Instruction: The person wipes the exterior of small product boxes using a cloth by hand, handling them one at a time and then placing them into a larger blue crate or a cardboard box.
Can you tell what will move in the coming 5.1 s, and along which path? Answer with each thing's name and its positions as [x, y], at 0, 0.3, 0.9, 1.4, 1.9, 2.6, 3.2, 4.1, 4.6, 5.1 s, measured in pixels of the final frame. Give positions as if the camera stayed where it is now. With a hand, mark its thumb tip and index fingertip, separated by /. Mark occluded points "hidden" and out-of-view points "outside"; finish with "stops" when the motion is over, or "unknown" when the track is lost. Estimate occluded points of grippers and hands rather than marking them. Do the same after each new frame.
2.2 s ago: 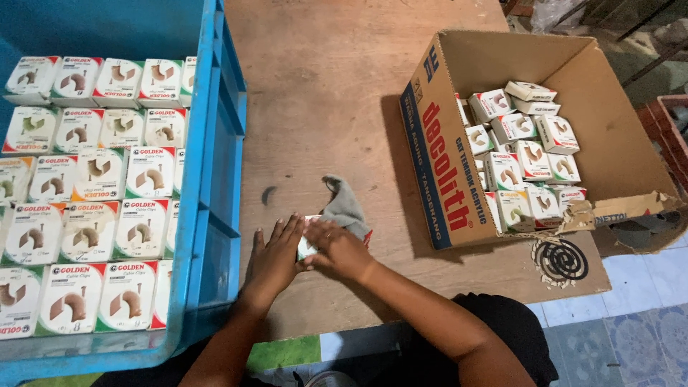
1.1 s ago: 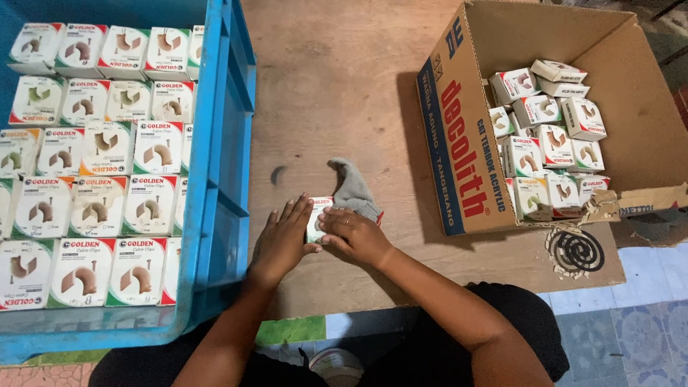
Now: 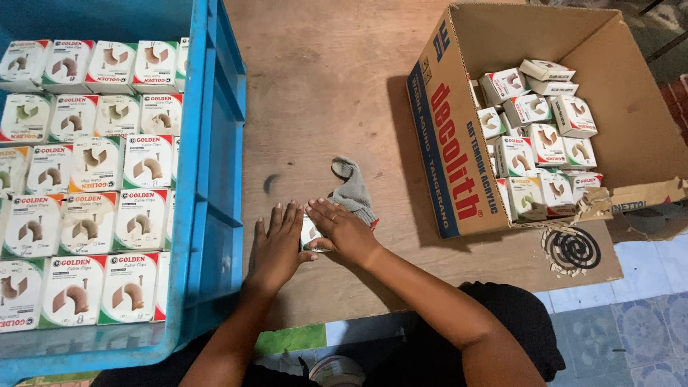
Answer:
left hand: [313, 255]/[299, 208] [314, 256]/[302, 209] [312, 254]/[303, 210] [313, 255]/[302, 212] [315, 260]/[308, 215] [307, 225]/[310, 216] [312, 228]/[307, 209] [319, 256]/[315, 221] [321, 255]/[305, 212] [310, 255]/[302, 210]
right hand: [309, 247]/[309, 210] [311, 247]/[311, 212] [315, 264]/[316, 246] [331, 233]/[333, 222] [333, 266]/[318, 209] [327, 224]/[316, 217] [330, 223]/[325, 215] [351, 225]/[346, 217] [342, 222]/[341, 219] [318, 248]/[317, 222]

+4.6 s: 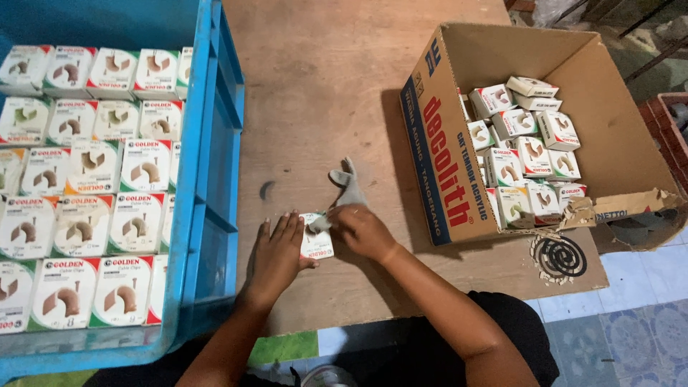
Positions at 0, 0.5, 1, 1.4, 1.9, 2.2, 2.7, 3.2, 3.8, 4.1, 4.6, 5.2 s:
grey glove used as cloth: [348, 193] [346, 200] [345, 203] [345, 204] [339, 206] [341, 207] [339, 209] [346, 202] [341, 207] [338, 209] [344, 206] [344, 206]
left hand: [317, 261]/[301, 219] [306, 262]/[299, 217] [303, 261]/[294, 213] [306, 263]/[294, 215] [301, 261]/[296, 219] [304, 265]/[298, 222] [309, 264]/[297, 222] [308, 265]/[299, 218] [308, 264]/[302, 222] [312, 268]/[302, 223] stops
right hand: [338, 229]/[337, 226] [314, 254]/[313, 229] [306, 271]/[303, 225] [303, 266]/[302, 219] [305, 272]/[300, 245] [305, 271]/[307, 252] [310, 258]/[308, 244] [303, 263]/[305, 218] [308, 261]/[309, 234] [310, 270]/[311, 249] [312, 270]/[316, 247] [319, 252]/[323, 240]

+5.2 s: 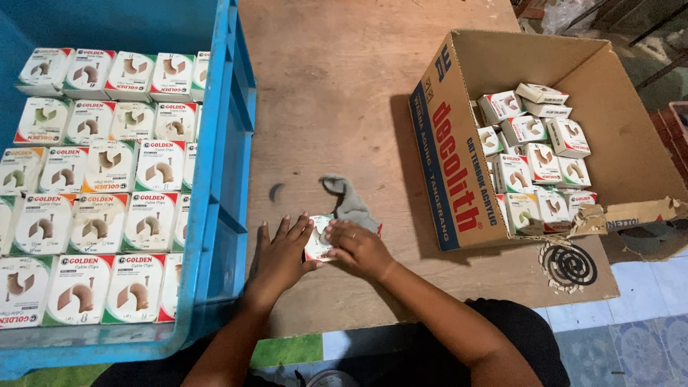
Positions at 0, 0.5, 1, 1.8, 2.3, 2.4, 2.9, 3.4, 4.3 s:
right hand: [326, 252]/[330, 241] [318, 265]/[320, 247] [317, 267]/[314, 252] [319, 261]/[319, 225] [316, 263]/[317, 219] [313, 276]/[310, 230] [326, 256]/[326, 232] [324, 277]/[325, 262] [319, 260]/[319, 230]

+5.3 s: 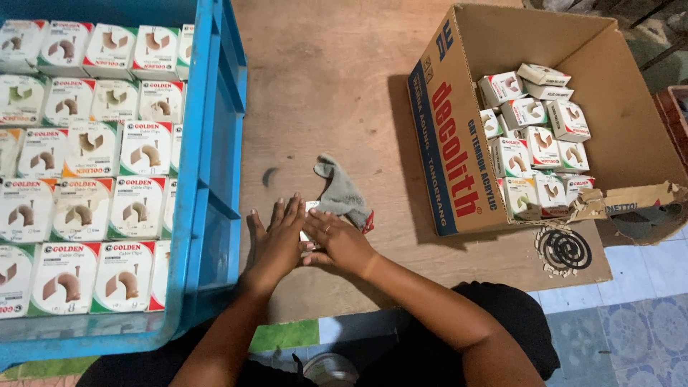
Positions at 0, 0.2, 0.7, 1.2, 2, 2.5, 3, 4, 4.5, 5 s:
left hand: [307, 244]/[300, 202] [305, 246]/[303, 206] [311, 243]/[305, 207] [310, 243]/[304, 206] [308, 246]/[300, 200] [307, 246]/[300, 203] [311, 247]/[302, 206] [313, 255]/[304, 207] [313, 257]/[303, 207] [311, 246]/[294, 197]
right hand: [305, 264]/[304, 222] [312, 238]/[314, 207] [322, 238]/[326, 221] [313, 269]/[322, 233] [300, 276]/[306, 234] [298, 264]/[304, 227] [310, 261]/[321, 227] [318, 270]/[313, 235] [312, 279]/[307, 247] [302, 255]/[307, 217]

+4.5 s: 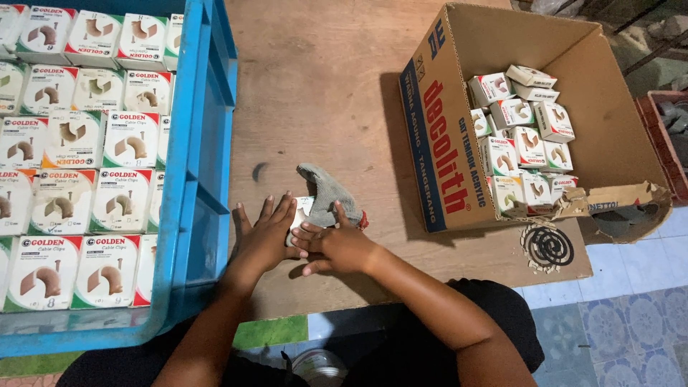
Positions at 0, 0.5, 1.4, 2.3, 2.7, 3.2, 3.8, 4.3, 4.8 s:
right hand: [301, 275]/[297, 243] [291, 251]/[296, 212] [291, 253]/[305, 217] [305, 272]/[311, 233] [303, 278]/[309, 239] [290, 255]/[292, 214] [289, 254]/[295, 217] [288, 257]/[291, 221] [295, 252]/[306, 222]

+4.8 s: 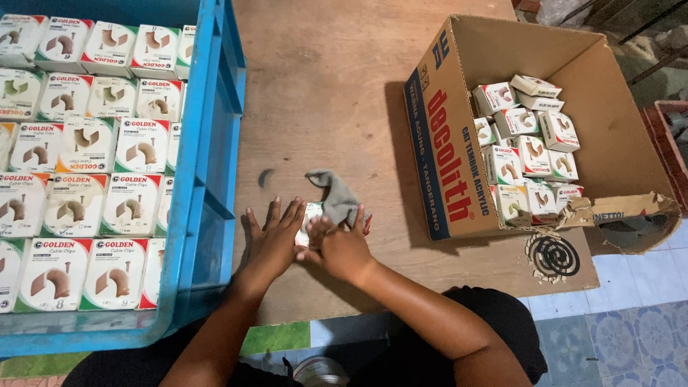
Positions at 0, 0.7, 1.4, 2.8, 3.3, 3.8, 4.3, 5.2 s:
grey glove used as cloth: [340, 200] [343, 204] [337, 197] [329, 201] [337, 189] [341, 192] [336, 198] [347, 187]
right hand: [300, 255]/[310, 226] [306, 267]/[317, 238] [289, 264]/[296, 226] [303, 269]/[314, 249] [304, 248]/[312, 212] [303, 255]/[314, 221] [292, 264]/[297, 227] [318, 255]/[312, 207]

